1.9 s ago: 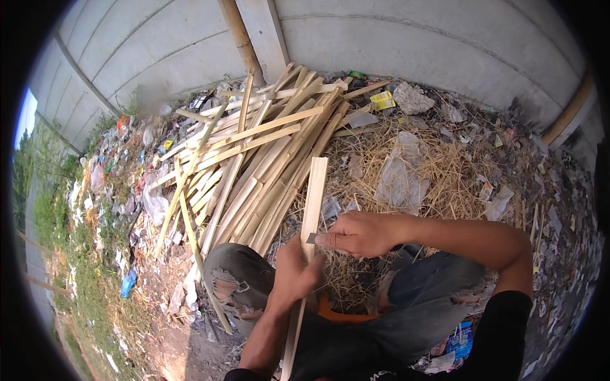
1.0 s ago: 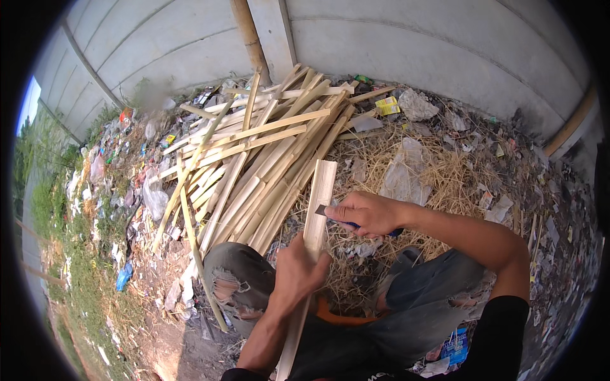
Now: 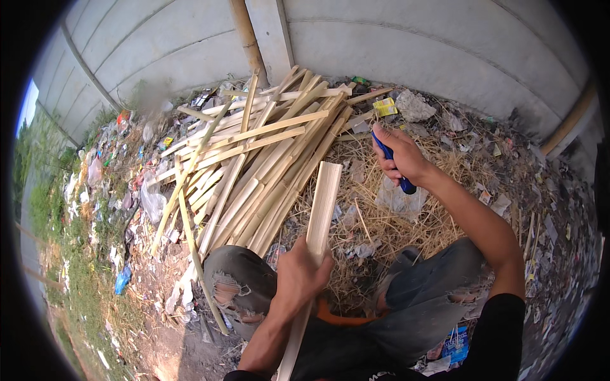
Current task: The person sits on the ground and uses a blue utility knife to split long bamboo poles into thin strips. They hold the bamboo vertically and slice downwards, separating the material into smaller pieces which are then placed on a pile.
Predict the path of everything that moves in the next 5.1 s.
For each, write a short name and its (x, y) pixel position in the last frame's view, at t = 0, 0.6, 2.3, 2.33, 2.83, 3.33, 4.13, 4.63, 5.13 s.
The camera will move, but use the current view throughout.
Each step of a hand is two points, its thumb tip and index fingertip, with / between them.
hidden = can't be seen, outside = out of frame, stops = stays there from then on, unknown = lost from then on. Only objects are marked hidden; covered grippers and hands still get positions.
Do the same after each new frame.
long bamboo strip: (317, 236) (313, 227) (318, 244) (319, 245) (341, 236) (358, 215) (333, 199) (325, 206) (323, 213)
blue utility knife: (389, 155) (339, 229) (351, 189) (352, 187) (387, 167) (408, 150) (398, 156) (333, 235) (340, 191)
left hand: (328, 253)/(313, 243) (325, 248)/(309, 241) (337, 257)/(330, 246) (338, 258)/(331, 246) (336, 248)/(348, 234) (342, 247)/(356, 234) (337, 249)/(334, 229) (333, 255)/(324, 220) (330, 259)/(322, 224)
right hand: (375, 125)/(382, 157) (325, 242)/(357, 246) (328, 206)/(348, 210) (328, 206)/(348, 210) (362, 166)/(379, 185) (381, 143)/(388, 158) (384, 170)/(390, 172) (351, 244)/(356, 235) (354, 214)/(359, 207)

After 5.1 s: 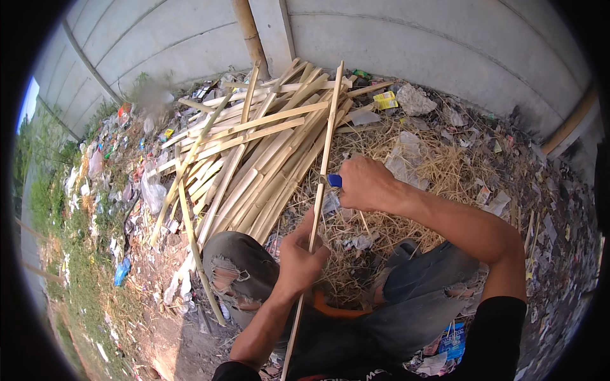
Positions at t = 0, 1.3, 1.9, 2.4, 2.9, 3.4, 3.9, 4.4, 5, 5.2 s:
long bamboo strip: (318, 203) (316, 210) (355, 206) (72, 221) (294, 195) (390, 172) (389, 166) (332, 152) (314, 170) (340, 174)
blue utility knife: (335, 181) (328, 198) (431, 96) (400, 111) (372, 192) (416, 157) (427, 141) (360, 190) (319, 222) (358, 140)
left hand: (325, 249)/(317, 213) (320, 257)/(321, 231) (309, 310)/(308, 294) unknown
right hand: (350, 204)/(355, 197) (351, 193)/(357, 187) (425, 116)/(428, 116) (405, 124)/(407, 120) (343, 141)/(349, 166) (400, 118)/(407, 135) (418, 107)/(417, 113) (361, 203)/(363, 191) (339, 222)/(345, 215) (362, 169)/(369, 167)

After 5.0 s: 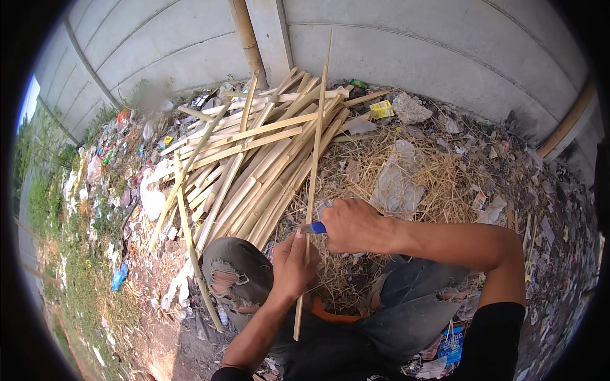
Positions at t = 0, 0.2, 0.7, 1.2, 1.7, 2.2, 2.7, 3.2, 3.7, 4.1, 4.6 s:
long bamboo strip: (314, 176) (339, 181) (344, 186) (338, 165) (387, 213) (368, 177) (348, 155) (361, 155) (360, 155) (372, 154) (378, 179)
blue utility knife: (318, 228) (356, 148) (366, 146) (346, 174) (446, 112) (429, 116) (401, 134) (448, 85) (468, 76) (462, 69) (482, 60)
left hand: (300, 229)/(315, 249) (313, 243)/(322, 237) (324, 253)/(323, 235) (326, 261)/(316, 230) (314, 344)/(313, 317) (304, 325)/(302, 292) (290, 325)/(287, 287) (270, 342)/(281, 304) (265, 340)/(271, 308) (263, 338)/(266, 312) (256, 340)/(253, 314)
right hand: (338, 227)/(344, 221) (361, 176)/(367, 174) (369, 172)/(377, 169) (361, 182)/(365, 176) (437, 127)/(444, 129) (427, 127)/(435, 133) (395, 147)/(407, 151) (441, 93)/(448, 101) (458, 83)/(464, 91) (452, 73)/(460, 82) (480, 74)/(487, 78)

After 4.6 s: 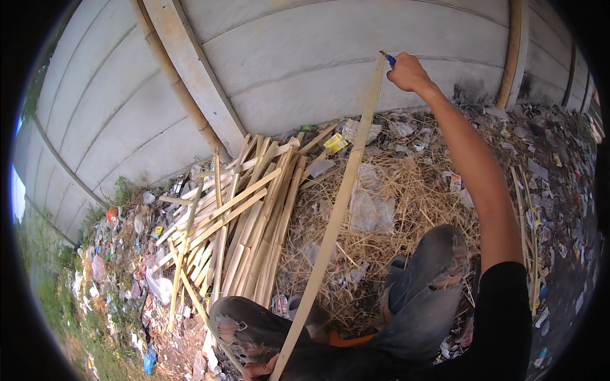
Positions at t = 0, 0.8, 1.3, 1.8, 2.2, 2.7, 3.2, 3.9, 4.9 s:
long bamboo strip: (339, 210) (303, 200) (304, 201) (300, 201) (296, 201) (310, 204) (355, 219) (291, 215) (327, 202)
blue utility knife: (391, 60) (323, 191) (322, 184) (306, 250) (305, 257) (317, 176) (387, 110) (320, 168) (324, 238)
left hand: (279, 378)/(271, 357) (318, 286)/(307, 254) (311, 299)/(314, 265) (306, 298)/(306, 284) (307, 296)/(311, 271) (315, 309)/(319, 277) (320, 337)/(331, 308) (291, 311)/(303, 278) (319, 300)/(327, 269)
right hand: (394, 74)/(402, 74) (291, 191)/(295, 188) (313, 195)/(318, 184) (299, 256)/(327, 250) (297, 252)/(320, 244) (313, 179)/(337, 182) (387, 105)/(402, 119) (316, 168)/(323, 166) (322, 230)/(341, 229)

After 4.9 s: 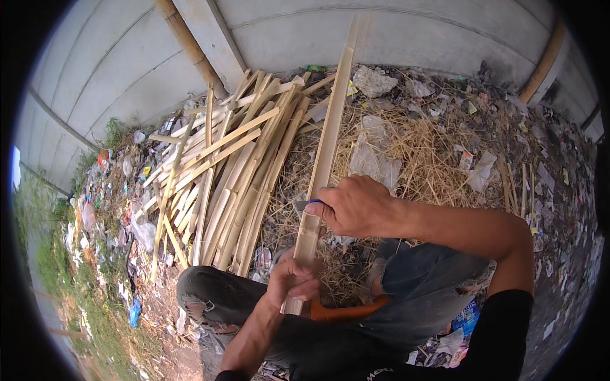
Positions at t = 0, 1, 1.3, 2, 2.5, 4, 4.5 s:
long bamboo strip: (325, 157) (321, 161) (318, 160) (291, 163) (300, 163) (306, 171) (298, 170)
blue utility knife: (316, 202) (345, 113) (337, 135) (301, 179) (306, 216) hidden (317, 176)
left hand: (302, 275)/(315, 238) (309, 273)/(311, 254) (305, 276)/(306, 258) (297, 270)/(292, 229) (298, 275)/(297, 240) (303, 275)/(299, 234) (299, 276)/(299, 235)
right hand: (315, 193)/(338, 193) (334, 125)/(351, 132) (330, 138)/(349, 147) (297, 186)/(319, 185) (291, 228)/(317, 218) (295, 240)/(329, 241) (306, 181)/(323, 182)

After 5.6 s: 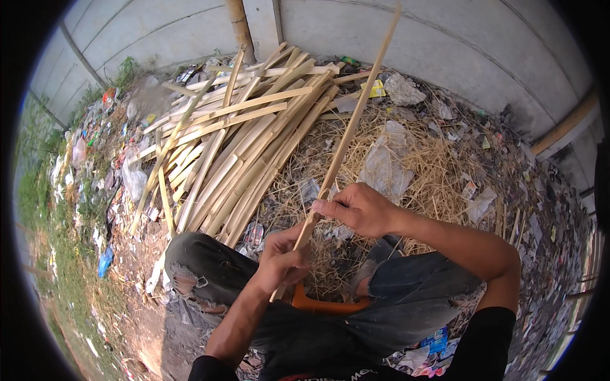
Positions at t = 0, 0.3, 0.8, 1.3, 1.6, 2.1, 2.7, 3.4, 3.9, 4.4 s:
long bamboo strip: (342, 150) (338, 150) (349, 153) (336, 143) (337, 144) (336, 144) (340, 142) (374, 180) (387, 160) (366, 157)
blue utility knife: (339, 186) (335, 192) (371, 138) (331, 186) (329, 206) (346, 167) (333, 181) (436, 97) (428, 126) (394, 137)
left hand: (307, 264)/(317, 240) (305, 263)/(317, 232) (309, 263)/(321, 226) (303, 259)/(316, 217) (304, 259)/(315, 227) (305, 260)/(315, 223) (290, 267)/(313, 225) (300, 289)/(324, 252) (326, 275)/(329, 238) (328, 248)/(324, 223)
right hand: (316, 209)/(350, 225) (331, 200)/(354, 219) (362, 146)/(374, 155) (325, 194)/(341, 195) (311, 213)/(336, 218) (337, 176)/(343, 176) (331, 187)/(349, 189) (434, 99)/(440, 123) (411, 120)/(407, 130) (375, 139)/(381, 148)

